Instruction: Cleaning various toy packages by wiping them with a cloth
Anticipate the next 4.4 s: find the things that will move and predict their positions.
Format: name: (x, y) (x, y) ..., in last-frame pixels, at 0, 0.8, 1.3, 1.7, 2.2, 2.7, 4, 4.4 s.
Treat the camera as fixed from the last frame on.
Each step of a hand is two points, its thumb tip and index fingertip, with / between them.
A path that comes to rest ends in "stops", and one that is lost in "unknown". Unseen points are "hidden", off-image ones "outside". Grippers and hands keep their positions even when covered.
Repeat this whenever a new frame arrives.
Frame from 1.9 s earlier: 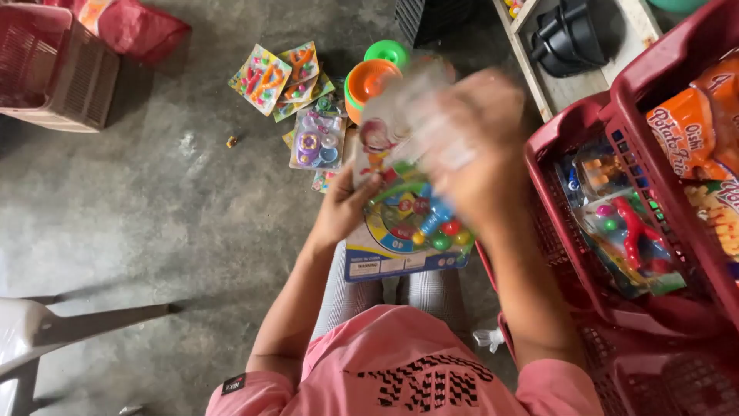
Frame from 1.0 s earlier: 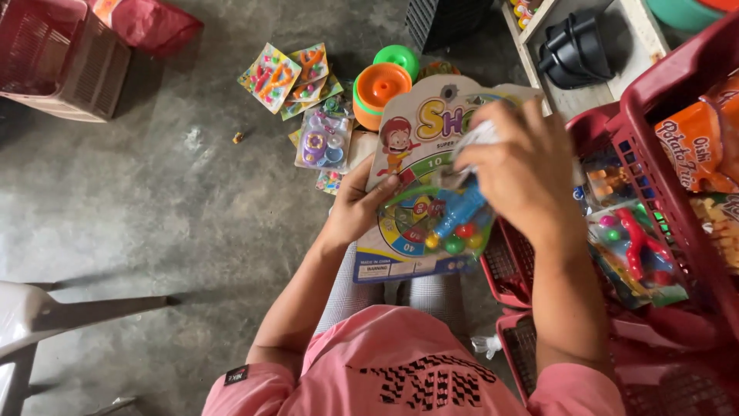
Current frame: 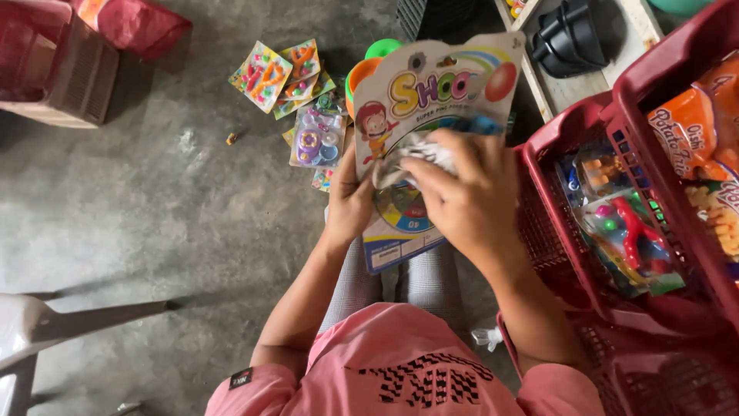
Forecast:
Shoot ping pong gun toy package: (430, 148) (421, 134) (402, 131) (388, 135) (403, 156) (391, 138) (359, 110) (357, 126)
white wiping cloth: (418, 159) (397, 181) (471, 125) (517, 125) (527, 100) (505, 88) (440, 197) (469, 196)
left hand: (377, 168)/(371, 134) (370, 154)/(354, 127) (349, 147)/(326, 121) (325, 145)/(303, 119) (347, 160)/(346, 138) (340, 147)/(332, 122) (297, 120)/(273, 103) (302, 140)/(285, 120)
right hand: (418, 165)/(405, 156) (407, 181)/(394, 160) (462, 138)/(480, 147) (529, 118)/(534, 106) (522, 107)/(522, 89) (495, 109)/(516, 55) (449, 194)/(438, 185) (477, 193)/(474, 178)

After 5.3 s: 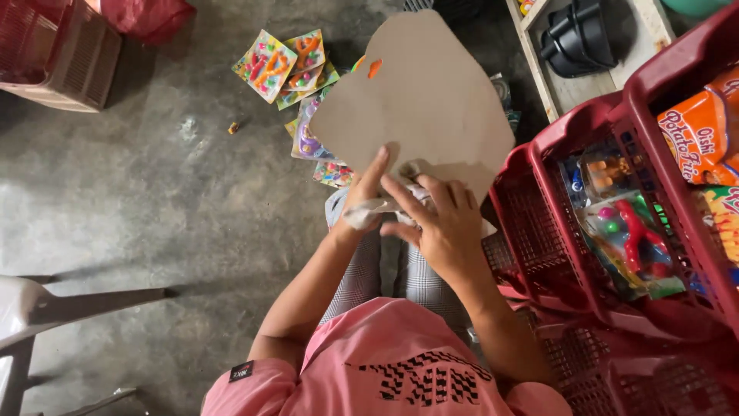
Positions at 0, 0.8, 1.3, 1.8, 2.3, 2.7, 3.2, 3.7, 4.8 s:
Shoot ping pong gun toy package: (416, 118) (446, 187) (451, 207) (439, 182) (434, 184) (440, 171) (429, 163) (434, 152) (393, 114)
white wiping cloth: (390, 206) (442, 135) (455, 160) (425, 161) (462, 155) (402, 156) (406, 151) (425, 149) (509, 134)
left hand: (386, 147)/(388, 146) (421, 216)/(429, 214) (427, 233)/(431, 231) (398, 215)/(403, 210) (404, 219)/(408, 218) (398, 230)/(406, 210) (382, 182)/(401, 200) (386, 167)/(390, 171) (343, 131)/(344, 132)
right hand: (380, 222)/(382, 177) (441, 153)/(424, 135) (445, 153)/(451, 133) (383, 190)/(411, 140) (442, 161)/(443, 151) (398, 174)/(389, 147) (391, 167)/(387, 153) (420, 150)/(415, 144) (502, 145)/(506, 140)

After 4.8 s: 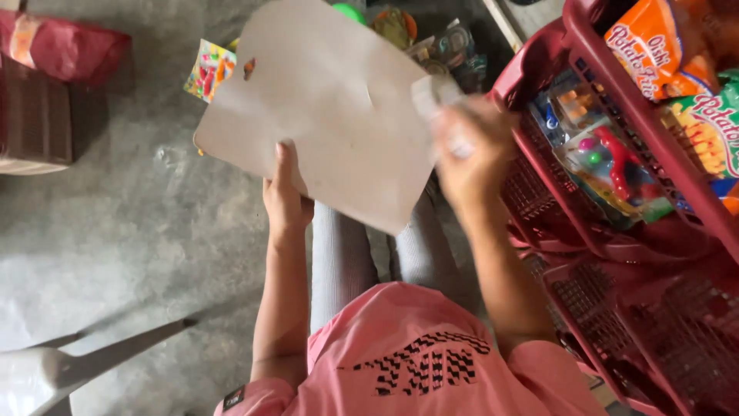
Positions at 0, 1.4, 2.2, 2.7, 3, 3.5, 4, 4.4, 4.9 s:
Shoot ping pong gun toy package: (326, 113) (369, 126) (402, 194) (382, 184) (369, 156) (353, 141) (335, 138) (342, 120) (362, 130)
white wiping cloth: (439, 106) (341, 181) (326, 147) (429, 98) (334, 179) (377, 148) (410, 145) (372, 187) (457, 163)
left hand: (277, 145)/(284, 144) (311, 169)/(342, 180) (378, 230)/(382, 207) (359, 221)/(362, 207) (329, 184)/(349, 185) (321, 167)/(328, 159) (284, 160)/(298, 154) (267, 151)/(283, 113) (314, 156)/(309, 139)
right hand: (437, 119)/(437, 114) (336, 181)/(327, 178) (320, 150)/(307, 147) (415, 95)/(413, 88) (332, 186)/(326, 182) (365, 152)/(360, 144) (391, 147)/(393, 133) (361, 193)/(351, 158) (429, 149)/(439, 132)

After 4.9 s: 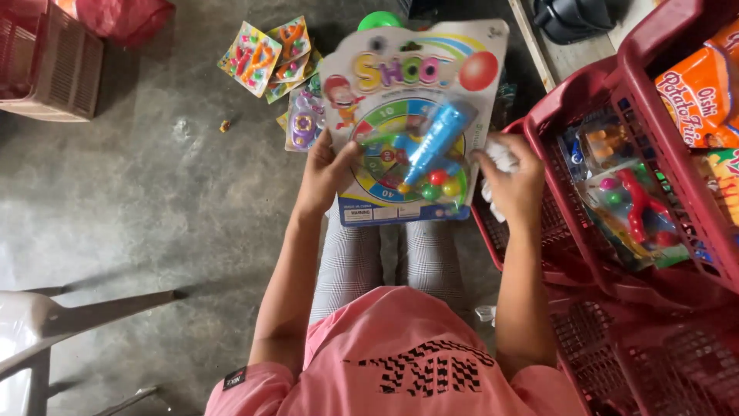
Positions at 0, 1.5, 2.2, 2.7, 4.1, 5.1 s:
Shoot ping pong gun toy package: (410, 125) (423, 138) (422, 128) (428, 137) (417, 154) (364, 108)
white wiping cloth: (497, 171) (521, 79) (466, 110) (541, 63) (449, 95) (493, 142)
left hand: (359, 143)/(356, 126) (386, 168)/(374, 131) (387, 165)/(372, 132) (391, 170)/(375, 141) (380, 176)/(370, 133) (327, 139)/(288, 105)
right hand: (471, 154)/(484, 138) (449, 119)/(457, 112) (426, 114)/(414, 117) (468, 98)/(474, 96) (433, 99)/(409, 103) (484, 134)/(472, 116)

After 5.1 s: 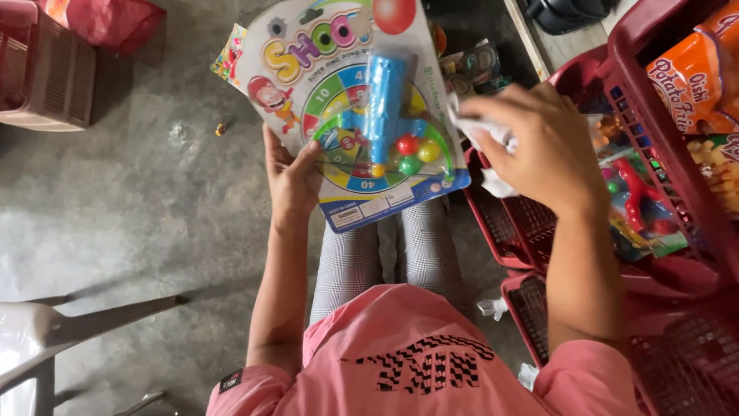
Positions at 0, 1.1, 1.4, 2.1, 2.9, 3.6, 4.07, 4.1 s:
Shoot ping pong gun toy package: (358, 110) (360, 101) (370, 108) (375, 103) (376, 92) (352, 93) (346, 88) (344, 88)
white wiping cloth: (487, 141) (438, 168) (447, 129) (413, 153) (403, 175) (517, 137) (454, 137) (456, 138)
left hand: (322, 142)/(282, 109) (336, 143)/(284, 118) (351, 143)/(295, 116) (363, 151)/(308, 122) (362, 148)/(308, 123) (312, 137)/(259, 136) (312, 133)/(255, 126) (310, 133)/(254, 127)
right hand: (478, 133)/(466, 115) (428, 166)/(419, 155) (430, 141)/(428, 115) (384, 155)/(394, 130) (373, 189)/(367, 170) (519, 131)/(507, 112) (451, 146)/(435, 127) (456, 149)/(439, 132)

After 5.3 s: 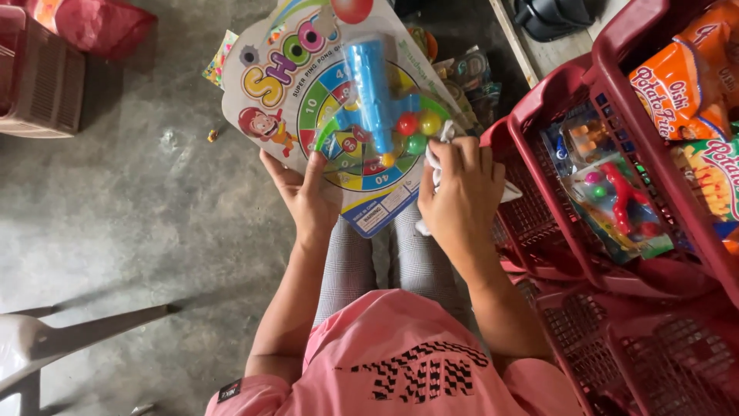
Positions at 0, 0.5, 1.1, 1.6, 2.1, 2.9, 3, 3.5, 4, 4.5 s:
Shoot ping pong gun toy package: (344, 110) (345, 114) (349, 105) (353, 109) (354, 112) (345, 113) (344, 114) (342, 111) (360, 118) (362, 117)
white wiping cloth: (441, 159) (421, 159) (379, 161) (392, 168) (363, 209) (427, 207) (450, 195) (445, 205) (468, 175) (490, 157)
left hand: (314, 156)/(258, 144) (326, 160)/(270, 141) (348, 165)/(278, 157) (350, 170)/(278, 155) (332, 158)/(322, 153) (340, 151)/(324, 145) (337, 157)/(322, 146) (334, 165)/(319, 151) (342, 170)/(326, 156) (347, 169)/(331, 153)
right hand: (431, 160)/(428, 146) (407, 170)/(406, 154) (356, 183)/(349, 172) (385, 175)/(371, 167) (355, 189)/(342, 181) (406, 188)/(392, 179) (444, 167)/(432, 150) (436, 170)/(423, 159) (455, 153)/(439, 146) (473, 147)/(456, 147)

